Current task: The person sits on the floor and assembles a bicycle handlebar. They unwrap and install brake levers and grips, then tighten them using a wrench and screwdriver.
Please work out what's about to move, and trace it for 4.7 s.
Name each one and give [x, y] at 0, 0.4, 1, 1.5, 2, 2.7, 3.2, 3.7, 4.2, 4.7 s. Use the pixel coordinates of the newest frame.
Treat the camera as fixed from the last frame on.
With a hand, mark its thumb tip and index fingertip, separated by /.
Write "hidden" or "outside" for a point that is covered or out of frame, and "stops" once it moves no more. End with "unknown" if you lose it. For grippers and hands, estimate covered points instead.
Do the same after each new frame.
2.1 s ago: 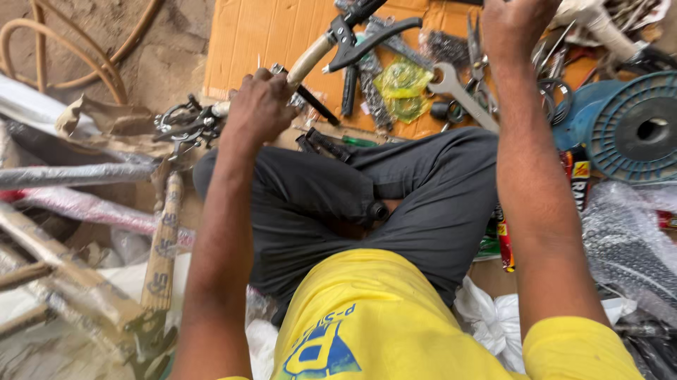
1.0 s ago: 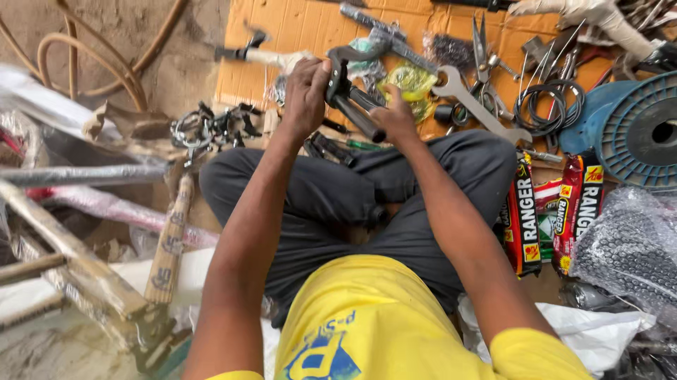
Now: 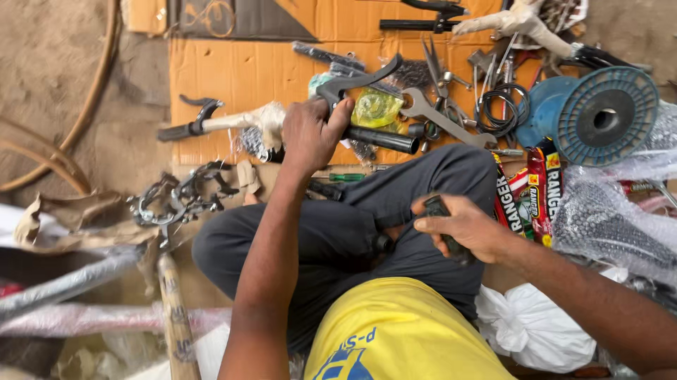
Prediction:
paper-wrapped handlebar with brake levers: [270, 118] [266, 120] [258, 116] [266, 116] [276, 115] [265, 136] [271, 152] [272, 149] [269, 160] [269, 162]
black rubber grip: [449, 229] [453, 152] [407, 157] [322, 142] [469, 131] [483, 106] [496, 116] [487, 126] [477, 137] [452, 136]
large silver open-ended wrench: [446, 121] [446, 121] [446, 121] [446, 121] [446, 121] [516, 104] [608, 126] [488, 127] [621, 126] [470, 116]
left hand: [353, 96]/[327, 125] [348, 105]/[326, 135] [345, 104]/[323, 137] [355, 106]/[332, 135] [379, 126]/[337, 112] [348, 111]/[331, 109] [340, 125]/[337, 123] [338, 128]/[340, 117] [342, 132]/[333, 129] [335, 127]/[335, 123]
right hand: [426, 206]/[424, 186] [456, 185]/[451, 141] [441, 194]/[442, 151] [397, 178]/[385, 140] [474, 111]/[495, 113] [506, 135]/[510, 123] [541, 132]/[533, 133] [485, 138]/[488, 133] [556, 122]/[535, 130] [491, 123]/[486, 129]

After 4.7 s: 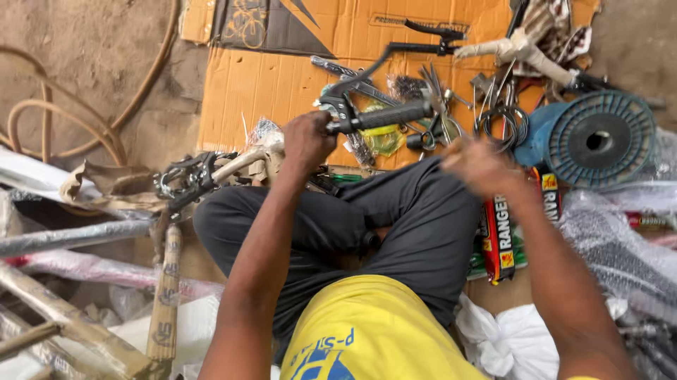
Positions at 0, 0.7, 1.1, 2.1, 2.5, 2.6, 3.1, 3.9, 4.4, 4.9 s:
paper-wrapped handlebar with brake levers: [271, 146] [266, 146] [272, 143] [275, 146] [279, 144] [279, 135] [284, 133] [271, 143] [260, 155] [288, 132]
black rubber grip: [395, 115] [384, 100] [393, 104] [389, 104] [405, 116] [413, 112] [411, 126] [390, 111] [379, 136] [412, 108]
large silver open-ended wrench: [449, 125] [490, 118] [519, 113] [509, 143] [469, 132] [457, 149] stops
left hand: [331, 124]/[332, 121] [326, 122]/[324, 123] [328, 126]/[330, 120] [328, 122]/[326, 118] [340, 125]/[338, 121] [343, 125]/[341, 121] [346, 122]/[347, 120] [325, 128]/[325, 107] [338, 152]/[314, 120] [290, 135]/[284, 129]
right hand: [473, 137]/[471, 143] [479, 140]/[472, 147] [485, 123]/[489, 131] [488, 127]/[485, 121] [468, 132]/[480, 129] [464, 111]/[476, 97] [403, 117]/[405, 112] [417, 120]/[413, 103] [404, 126]/[402, 122] [399, 112]/[399, 111]

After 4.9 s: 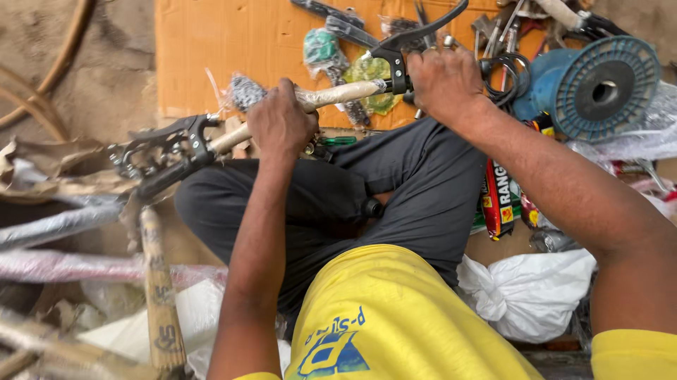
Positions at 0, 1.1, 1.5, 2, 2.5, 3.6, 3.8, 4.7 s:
paper-wrapped handlebar with brake levers: [296, 106] [289, 105] [311, 75] [319, 71] [321, 68] [315, 72] [314, 74] [293, 48]
black rubber grip: [444, 72] [447, 59] [458, 63] [461, 67] [459, 58] [458, 67] [456, 62] [447, 47]
left hand: [296, 108]/[290, 101] [293, 103]/[287, 102] [332, 88]/[312, 60] [163, 137]/[149, 135] [168, 111]/[163, 109] [195, 103]/[186, 120] [211, 117]/[192, 120] [72, 136]/[77, 84]
right hand: [427, 75]/[427, 74] [517, 68]/[511, 18] [445, 76]/[452, 56] [445, 69]/[450, 58] [451, 66]/[448, 53] [450, 92]/[453, 74] [447, 65]/[441, 54] [409, 46]/[425, 36]

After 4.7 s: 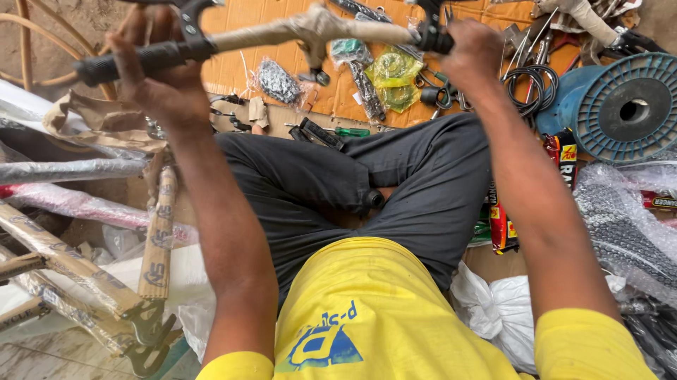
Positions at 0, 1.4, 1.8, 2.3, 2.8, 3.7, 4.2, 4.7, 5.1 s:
paper-wrapped handlebar with brake levers: [315, 25] [299, 1] [282, 55] [302, 67] [299, 65] [313, 62] [323, 64] [315, 35] [335, 27]
black rubber grip: [455, 42] [386, 18] [378, 61] [384, 73] [384, 69] [402, 66] [408, 69] hidden hidden
large silver open-ended wrench: hidden [519, 110] [367, 111] [289, 142] [297, 142] [345, 87] [387, 77] [404, 59] [376, 108]
left hand: [118, 52]/[134, 19] [205, 17]/outside [116, 105]/[140, 92] [176, 120]/[187, 122] [172, 123]/[202, 120] [227, 108]/[231, 91] [240, 106]/[254, 99] [215, 62]/[236, 45] [227, 14]/[261, 11]
right hand: [430, 49]/[446, 41] [510, 113]/[524, 107] [379, 100]/[375, 82] [295, 132]/[289, 97] [294, 140]/[295, 104] [360, 121]/[357, 67] [421, 99]/[397, 70] [428, 85]/[411, 54] [398, 67]/[415, 38]

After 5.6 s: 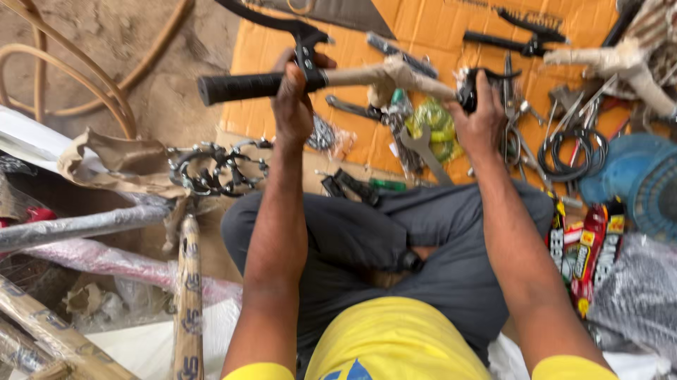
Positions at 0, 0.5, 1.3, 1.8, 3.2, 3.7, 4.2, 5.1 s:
paper-wrapped handlebar with brake levers: [392, 72] [389, 68] [385, 82] [395, 95] [382, 97] [377, 98] [384, 97] [377, 157]
black rubber grip: hidden hidden hidden [483, 139] hidden hidden hidden [509, 148]
green-handled screwdriver: [373, 183] [373, 183] [373, 183] [382, 194] [376, 137] [371, 134] [374, 151] [521, 194]
left hand: [285, 69]/[318, 59] [314, 64]/[300, 44] [327, 82]/[313, 76] [327, 108]/[309, 93] [330, 116]/[314, 102] [337, 109]/[316, 93] [321, 114]/[301, 102] [458, 162]/[456, 119]
right hand: [447, 104]/[479, 71] [453, 103]/[496, 75] [437, 133]/[445, 114] [392, 191]/[395, 181] [393, 150]/[393, 126] [389, 155]/[382, 122] [384, 170]/[376, 132] [521, 216]/[525, 195]

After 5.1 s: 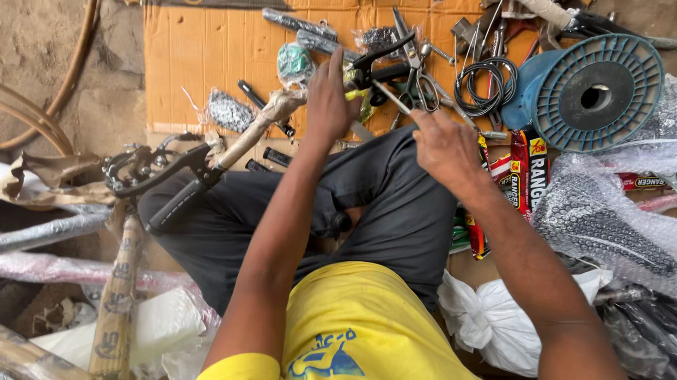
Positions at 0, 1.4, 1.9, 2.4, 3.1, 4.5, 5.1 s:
paper-wrapped handlebar with brake levers: [281, 104] [289, 93] [290, 94] [287, 92] [284, 100] [221, 82] [246, 88]
black rubber grip: [391, 73] [404, 74] [404, 75] [398, 71] [386, 67] [269, 17] [267, 15]
green-handled screwdriver: [408, 112] [422, 97] [412, 102] [407, 95] [324, 167] stops
small black plastic cap: [341, 223] [341, 223] [341, 223] [341, 223] [341, 223] [402, 90] [371, 92]
left hand: [357, 98]/[335, 54] [376, 85]/[364, 74] [377, 87]/[370, 71] [373, 86]/[362, 69] [321, 149]/[314, 142] [257, 89]/[259, 85] [284, 97]/[282, 99]
right hand: [417, 135]/[415, 114] [425, 102]/[427, 91] [418, 106]/[420, 94] [411, 112]/[412, 97] [364, 140]/[371, 136] [406, 84]/[409, 82] [369, 116]/[366, 80]

